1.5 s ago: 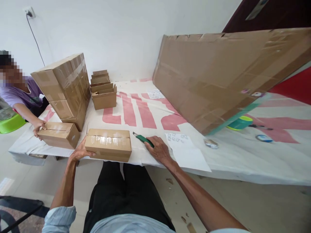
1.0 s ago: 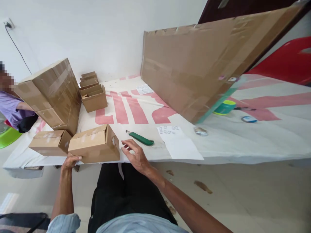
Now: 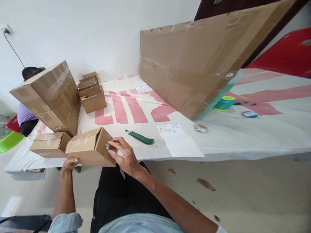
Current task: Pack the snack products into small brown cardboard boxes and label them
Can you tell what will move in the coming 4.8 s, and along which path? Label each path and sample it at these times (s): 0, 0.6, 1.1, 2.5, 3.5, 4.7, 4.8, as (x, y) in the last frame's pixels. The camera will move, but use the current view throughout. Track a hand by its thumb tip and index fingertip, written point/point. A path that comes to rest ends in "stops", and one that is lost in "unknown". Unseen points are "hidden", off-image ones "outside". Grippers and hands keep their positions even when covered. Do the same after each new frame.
small brown cardboard box: (91, 148) (110, 146) (111, 145) (110, 146) (107, 140) hidden hidden
left hand: (79, 157)/(82, 145) (99, 162)/(87, 135) (107, 163)/(94, 139) (116, 161)/(105, 137) (99, 150)/(89, 134) unknown
right hand: (110, 150)/(106, 142) (131, 148)/(128, 140) (137, 142)/(137, 136) (102, 135)/(105, 141) (185, 132)/(182, 134) (179, 128)/(177, 132) (179, 130)/(177, 133)

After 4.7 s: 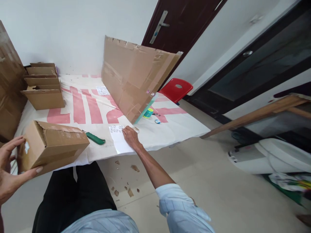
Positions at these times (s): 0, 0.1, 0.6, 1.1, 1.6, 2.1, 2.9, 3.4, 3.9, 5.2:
small brown cardboard box: hidden hidden (49, 149) (50, 154) (46, 151) (49, 151) (51, 153) (41, 161) (36, 166) (39, 169)
right hand: (123, 131)/(122, 134) (123, 132)/(121, 135) (127, 133)/(122, 131) (107, 129)/(104, 127) (130, 138)/(129, 135) (118, 142)/(119, 140) (114, 135)/(113, 132) (41, 158)/(32, 159) (46, 160)/(34, 160) (95, 145)/(96, 144)

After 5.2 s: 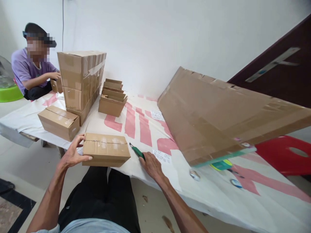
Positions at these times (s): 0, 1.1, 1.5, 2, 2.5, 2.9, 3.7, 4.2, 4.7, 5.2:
small brown cardboard box: (105, 150) (111, 153) (112, 150) (111, 150) (112, 151) (112, 150) (114, 149) (114, 148) (113, 146) (113, 144)
green utility knife: (138, 151) (109, 137) (117, 135) (151, 136) (115, 135) (115, 136) (155, 147) (131, 138) (159, 140) (138, 146)
left hand: (92, 157)/(87, 142) (99, 158)/(97, 138) (98, 155)/(96, 137) (98, 155)/(96, 136) (98, 157)/(96, 136) (98, 156)/(96, 136) (99, 155)/(98, 137) (100, 155)/(98, 128) (99, 152)/(98, 129) (100, 151)/(98, 133)
right hand: (141, 157)/(141, 156) (111, 136)/(113, 140) (118, 134)/(121, 137) (151, 137)/(151, 141) (118, 135)/(118, 140) (117, 136)/(122, 140) (156, 147)/(153, 149) (133, 138)/(131, 141) (160, 142)/(156, 143) (139, 142)/(136, 140)

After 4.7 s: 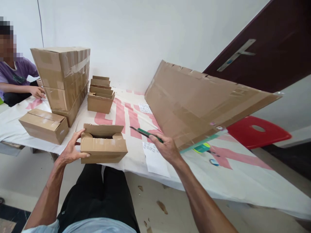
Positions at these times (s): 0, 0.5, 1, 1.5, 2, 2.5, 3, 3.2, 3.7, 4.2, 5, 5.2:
green utility knife: (146, 134) (126, 142) (133, 153) stops
right hand: (147, 136)/(144, 137) (129, 138)/(126, 136) (127, 143)/(125, 142) (124, 160)/(122, 151) (119, 156)/(116, 150) (110, 154)/(106, 149) (117, 139)/(118, 142) (126, 138)/(124, 139) (117, 135)/(117, 138) (102, 128)/(97, 123) (113, 145)/(109, 142) (113, 146)/(108, 143)

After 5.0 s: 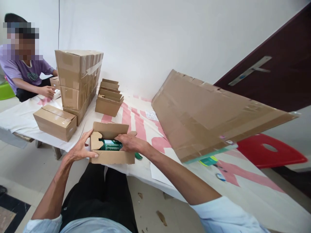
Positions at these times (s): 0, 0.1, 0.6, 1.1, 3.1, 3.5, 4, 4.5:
small brown cardboard box: (112, 145) (113, 145) (114, 147) (118, 150) (121, 148) stops
green lidded snack jar: (111, 145) (111, 145) (110, 146) (115, 135) (132, 101) (176, 72) (203, 67) (205, 68)
left hand: (98, 155)/(94, 129) (98, 156)/(95, 129) (94, 165)/(96, 130) (97, 161)/(95, 127) (116, 116)/(113, 103) (125, 111)/(121, 82) (132, 113)/(127, 88) (129, 116)/(123, 92)
right hand: (120, 147)/(116, 143) (119, 148)/(115, 145) (113, 152)/(107, 143) (118, 146)/(116, 127) unknown

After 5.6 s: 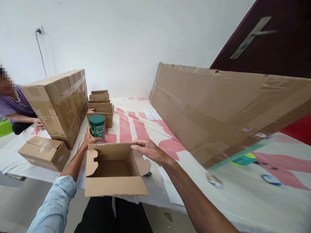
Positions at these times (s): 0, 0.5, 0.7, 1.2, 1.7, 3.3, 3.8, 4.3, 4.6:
small brown cardboard box: (116, 169) (116, 161) (111, 146) (93, 133) (94, 131) hidden hidden (101, 111) (101, 111)
green utility knife: (148, 174) (148, 174) (148, 174) (148, 174) (138, 163) (142, 156) (142, 158) (143, 158) (143, 162)
green lidded snack jar: (98, 127) (105, 120) stops
left hand: (102, 138)/(94, 127) (98, 129)/(94, 127) (75, 142)/(74, 141) (96, 158)/(96, 160) (102, 142)/(100, 149) unknown
right hand: (130, 146)/(129, 149) (131, 141)/(136, 147) (125, 131)/(131, 137) (127, 137)/(128, 141) (137, 166)/(136, 160) (142, 167)/(140, 161) (141, 167)/(139, 161) (143, 166)/(141, 160) (142, 167)/(142, 161)

